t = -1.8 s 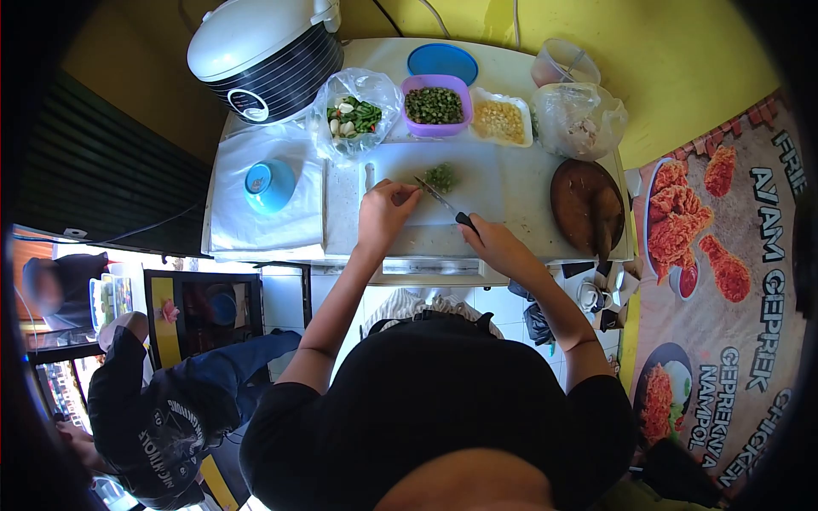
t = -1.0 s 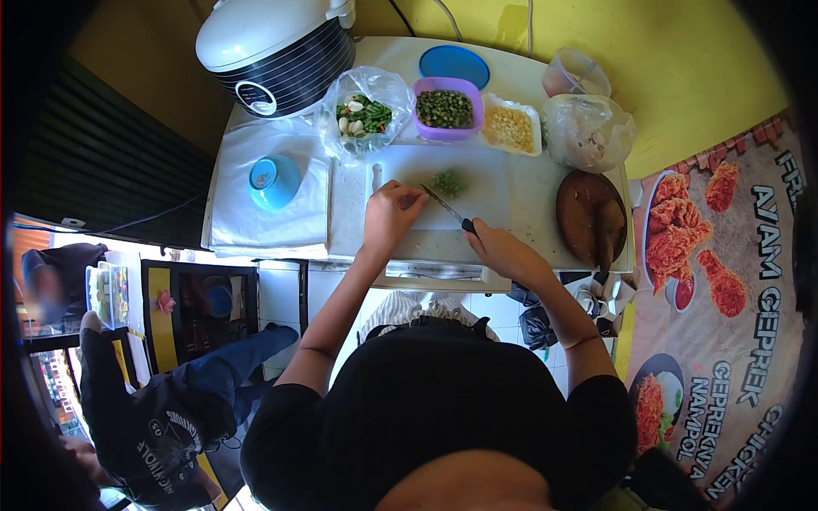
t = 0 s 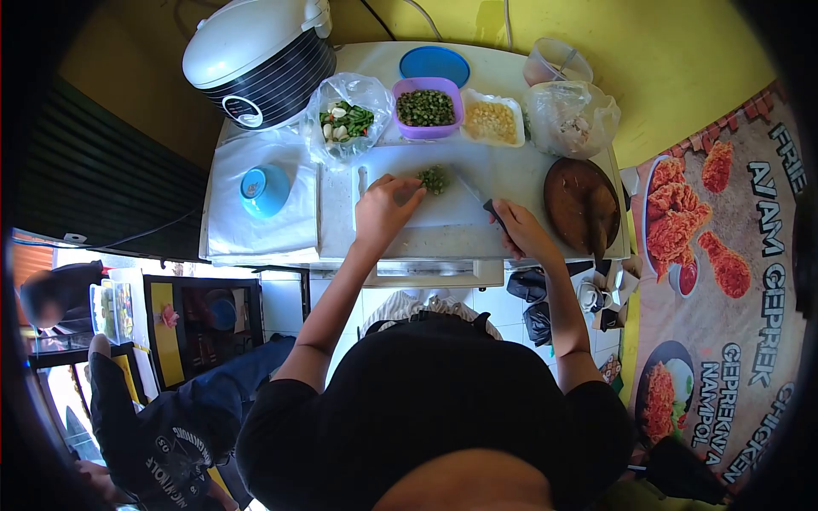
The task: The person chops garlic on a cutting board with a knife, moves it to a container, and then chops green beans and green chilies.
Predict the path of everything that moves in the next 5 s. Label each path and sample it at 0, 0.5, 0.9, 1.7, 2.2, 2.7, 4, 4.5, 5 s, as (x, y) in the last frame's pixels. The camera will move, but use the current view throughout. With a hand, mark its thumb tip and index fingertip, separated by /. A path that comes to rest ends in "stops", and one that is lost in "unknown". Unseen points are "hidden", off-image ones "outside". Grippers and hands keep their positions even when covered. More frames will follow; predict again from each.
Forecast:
black-handled kitchen knife: (484, 202) (462, 199) (454, 192) (445, 194) (449, 195) (446, 205) (433, 196) (430, 200) (447, 210)
small green chili: hidden hidden hidden (348, 115) (398, 172) (418, 187) (414, 187) stops
left hand: (421, 192)/(416, 186) (379, 176)/(377, 168) (336, 125)/(336, 117) (348, 117)/(346, 114) (391, 178)/(393, 167) (413, 196)/(409, 189) (408, 196)/(404, 188) stops
right hand: (498, 200)/(494, 224) (482, 206)/(476, 227) (468, 199)/(467, 214) (461, 201)/(462, 216) (460, 214)/(461, 210) (456, 226)/(451, 195) (448, 224)/(439, 194) (443, 230)/(435, 198) (459, 236)/(451, 204)

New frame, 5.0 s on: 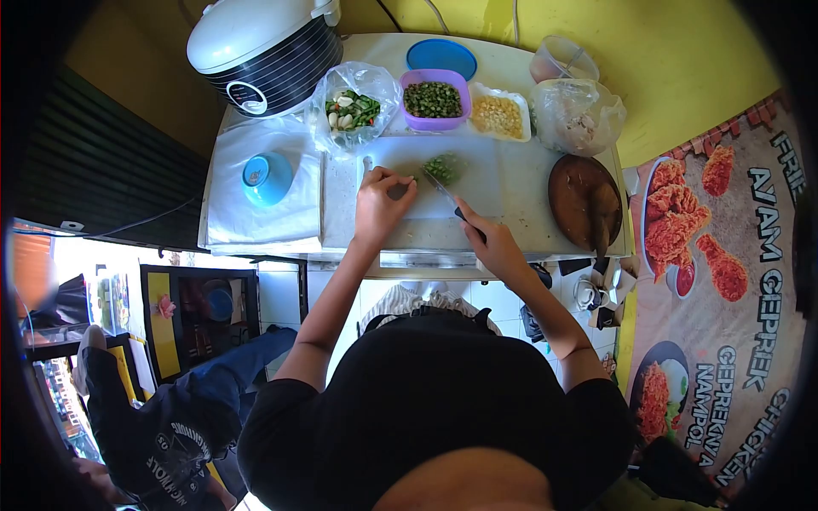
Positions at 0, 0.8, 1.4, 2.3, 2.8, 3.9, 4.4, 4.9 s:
black-handled kitchen knife: (452, 202) (438, 198) (439, 200) (437, 201) (433, 195) (455, 183) (457, 183) (445, 177)
left hand: (411, 186)/(407, 181) (411, 186)/(405, 183) (410, 186)/(406, 182) (412, 188)/(409, 182) (414, 189)/(410, 186) (422, 175)/(417, 172) (360, 139)/(359, 127) (344, 112)/(341, 111)
right hand: (464, 229)/(457, 196) (456, 233)/(440, 199) (451, 231)/(440, 196) (448, 234)/(439, 200) (445, 230)/(438, 195) (462, 209)/(459, 177) (469, 208)/(461, 178) (459, 199)/(447, 169)

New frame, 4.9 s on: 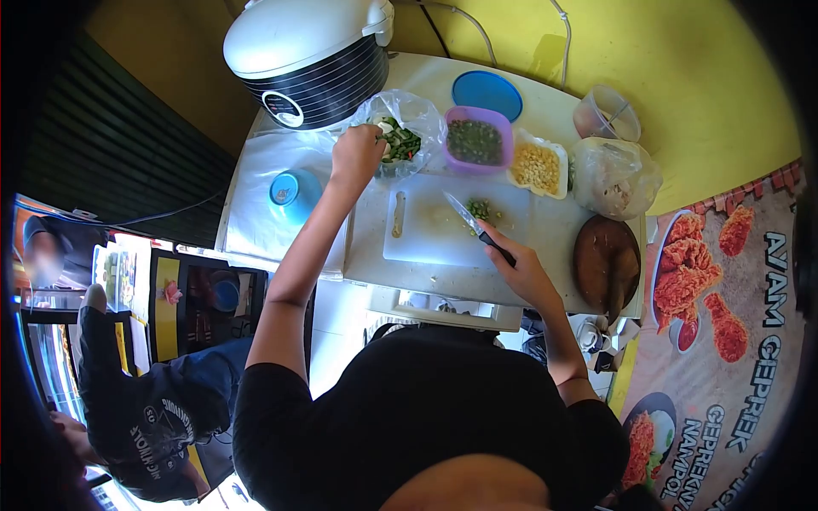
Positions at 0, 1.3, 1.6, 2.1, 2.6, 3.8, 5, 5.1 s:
black-handled kitchen knife: (478, 229) (478, 251) (478, 254) (473, 250) (466, 242) (477, 256) (462, 249) (461, 246)
left hand: (383, 141)/(380, 138) (446, 233)/(445, 223) (445, 231)/(442, 221) (443, 233)/(442, 225) (442, 233)/(442, 225) (439, 231)/(435, 223) stops
right hand: (489, 253)/(482, 220) (485, 276)/(483, 242) (486, 278)/(484, 244) (480, 280)/(475, 246) (474, 274)/(468, 240) (484, 281)/(481, 247) (477, 292)/(465, 249) (473, 286)/(464, 244)

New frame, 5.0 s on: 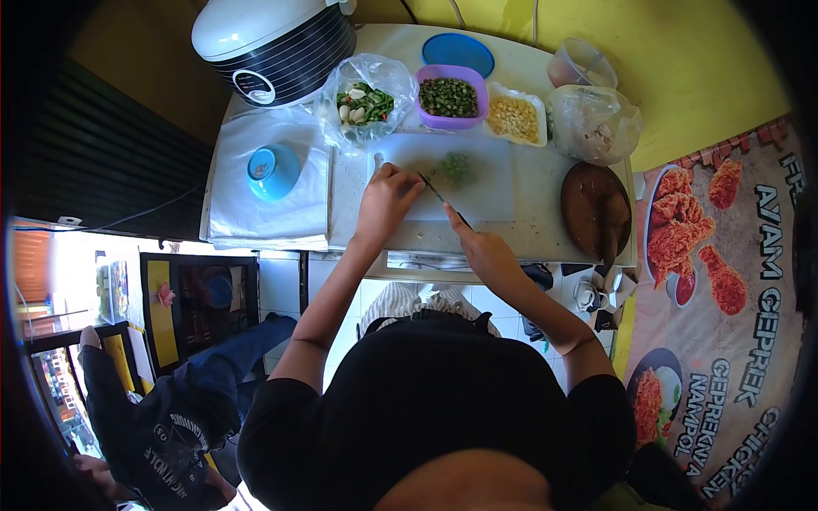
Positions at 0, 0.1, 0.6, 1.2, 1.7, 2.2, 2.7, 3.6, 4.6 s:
black-handled kitchen knife: (446, 204) (444, 201) (458, 205) (474, 193) (461, 192) (444, 186) (456, 192) (461, 206) (457, 204)
small green chili: (423, 181) (422, 181) (424, 180) (444, 177) hidden hidden hidden hidden hidden
small green chili: hidden hidden hidden hidden hidden hidden (380, 129) (432, 183) (431, 186)
left hand: (419, 187)/(414, 181) (419, 187)/(414, 181) (421, 185)/(416, 180) (440, 185)/(437, 171) (358, 126)/(356, 118) (380, 108)/(379, 104) (375, 138)/(374, 129) (428, 190)/(423, 184) (426, 193)/(422, 186)
right hand: (466, 247)/(448, 203) (461, 241)/(447, 199) (468, 233)/(463, 197) (479, 221)/(479, 186) (471, 218)/(461, 185) (460, 210)/(448, 176) (471, 215)/(456, 185) (469, 231)/(461, 196) (464, 228)/(457, 196)

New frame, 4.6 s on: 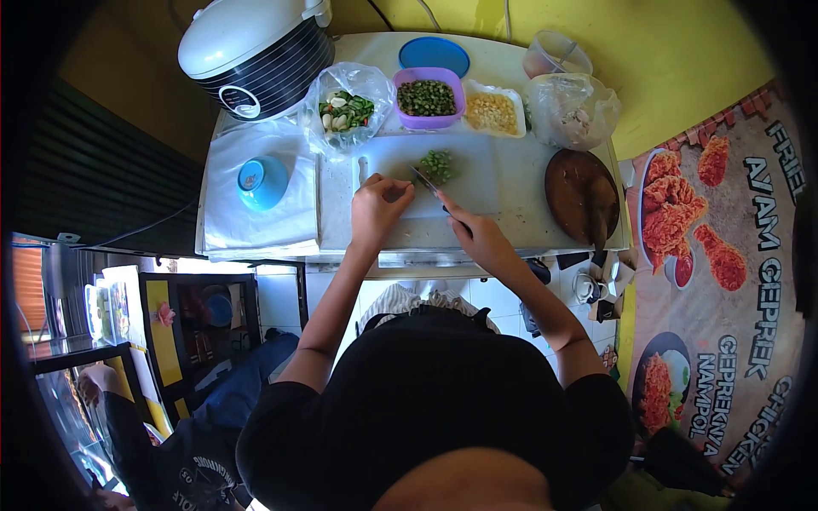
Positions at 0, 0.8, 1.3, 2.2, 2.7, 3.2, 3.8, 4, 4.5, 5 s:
black-handled kitchen knife: (441, 199) (444, 205) (437, 199) (439, 204) (433, 202) (465, 189) (446, 192) (438, 196) (435, 196) (451, 189)
small green chili: hidden hidden hidden hidden hidden hidden hidden hidden (352, 108) (398, 160)
left hand: (410, 191)/(405, 185) (411, 190)/(405, 185) (410, 191)/(406, 185) (410, 192)/(404, 190) (408, 192)/(404, 188) (419, 177)/(418, 173) (339, 139)/(339, 128) (337, 113)/(340, 105) (352, 113)/(350, 108) (395, 170)/(400, 158)
right hand: (450, 223)/(440, 191) (457, 226)/(445, 193) (450, 234)/(439, 198) (452, 231)/(439, 197) (448, 236)/(435, 201) (471, 218)/(469, 181) (456, 215)/(448, 182) (451, 219)/(440, 186) (448, 222)/(437, 191) (461, 211)/(454, 180)

